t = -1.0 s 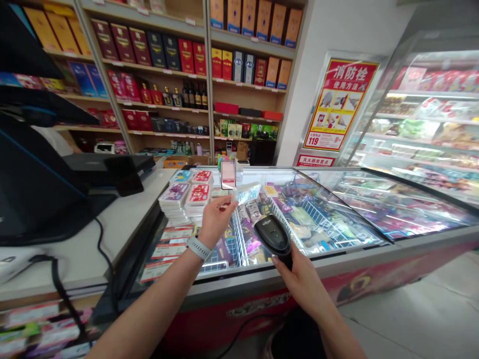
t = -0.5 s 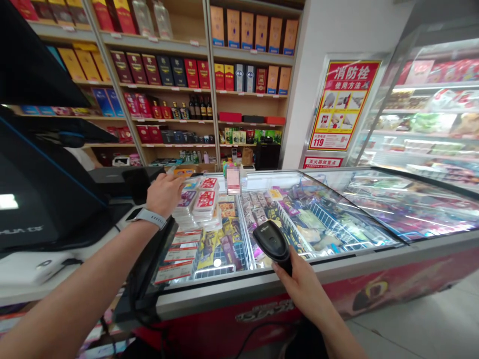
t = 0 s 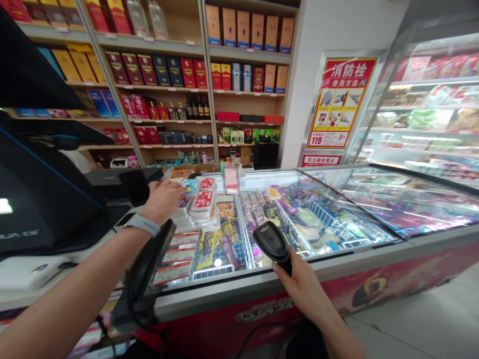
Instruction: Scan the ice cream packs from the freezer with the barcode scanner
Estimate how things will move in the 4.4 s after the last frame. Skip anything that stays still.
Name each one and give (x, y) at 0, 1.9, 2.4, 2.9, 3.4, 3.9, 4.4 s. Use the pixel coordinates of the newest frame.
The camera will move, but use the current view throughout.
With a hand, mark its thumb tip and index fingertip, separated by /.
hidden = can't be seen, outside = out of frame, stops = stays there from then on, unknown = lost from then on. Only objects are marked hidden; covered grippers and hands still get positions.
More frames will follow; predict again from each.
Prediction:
black barcode scanner: (272, 244) (318, 252) (283, 252) (276, 252) (274, 252) (276, 253) (270, 254)
yellow ice cream pack: (275, 192) (264, 198) (250, 223) (249, 218) (249, 217) (249, 216) (190, 184)
left hand: (185, 194)/(187, 193) (278, 193)/(275, 190) (246, 226)/(240, 223) (243, 223)/(236, 219) (243, 223)/(236, 219) (242, 222)/(234, 218) (186, 193)/(186, 186)
right hand: (277, 262)/(275, 254) (321, 270)/(316, 258) (286, 275)/(283, 264) (277, 274)/(275, 264) (275, 275)/(274, 265) (277, 276)/(275, 265) (272, 276)/(269, 263)

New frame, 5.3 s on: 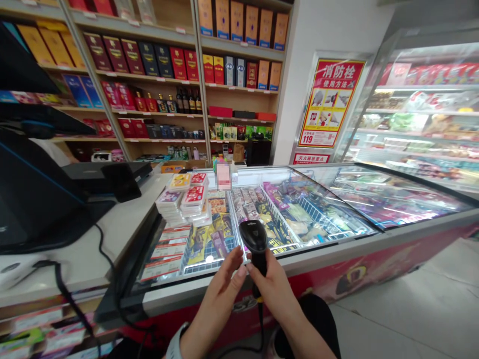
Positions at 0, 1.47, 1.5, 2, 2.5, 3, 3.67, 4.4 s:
black barcode scanner: (254, 239) hidden hidden hidden hidden (130, 276) (134, 257) (175, 242)
yellow ice cream pack: (180, 182) (180, 182) (180, 182) (180, 182) (180, 182) (180, 182) (180, 182) (211, 177)
right hand: (249, 263)/(249, 252) (227, 191)/(230, 179) (227, 190)/(230, 178) (229, 185)/(233, 177) (234, 193)/(234, 189) (239, 196)/(238, 193) (193, 188)/(193, 177) (220, 176)/(218, 175)

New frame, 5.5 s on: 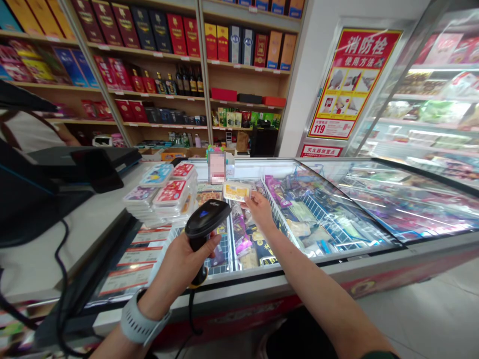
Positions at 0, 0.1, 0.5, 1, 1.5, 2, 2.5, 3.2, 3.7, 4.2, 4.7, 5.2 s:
black barcode scanner: (207, 221) (207, 222) (193, 233) (173, 244) (133, 251) (120, 256) (171, 231) (196, 216) (201, 217) (182, 237) (126, 226) (49, 205)
yellow ice cream pack: (237, 190) (237, 192) (261, 187) (260, 184) (259, 185) (259, 185) (259, 185) (259, 185) (259, 185) hidden hidden hidden
red ice cream pack: (171, 191) (171, 191) (171, 191) (171, 191) (171, 191) (175, 195) (230, 185) (230, 188) (229, 189) (254, 181) (261, 182) (250, 185)
left hand: (222, 235)/(214, 238) (222, 235)/(214, 238) (209, 250)/(199, 263) (187, 263)/(179, 281) (147, 273)/(144, 286) (133, 278)/(131, 292) (186, 249)/(182, 259) (210, 232)/(203, 239) (206, 239)/(204, 238) (173, 268)/(179, 249) (95, 261)/(110, 229) outside/(35, 202)
right hand: (244, 197)/(243, 194) (244, 198)/(243, 194) (261, 191)/(259, 186) (268, 194)/(263, 187) (192, 189)/(194, 185) (179, 212)/(168, 201) (237, 191)/(238, 189) (237, 195)/(237, 194) (237, 196)/(237, 194) (259, 186)/(259, 181) (267, 192)/(263, 186) (208, 203)/(202, 197)

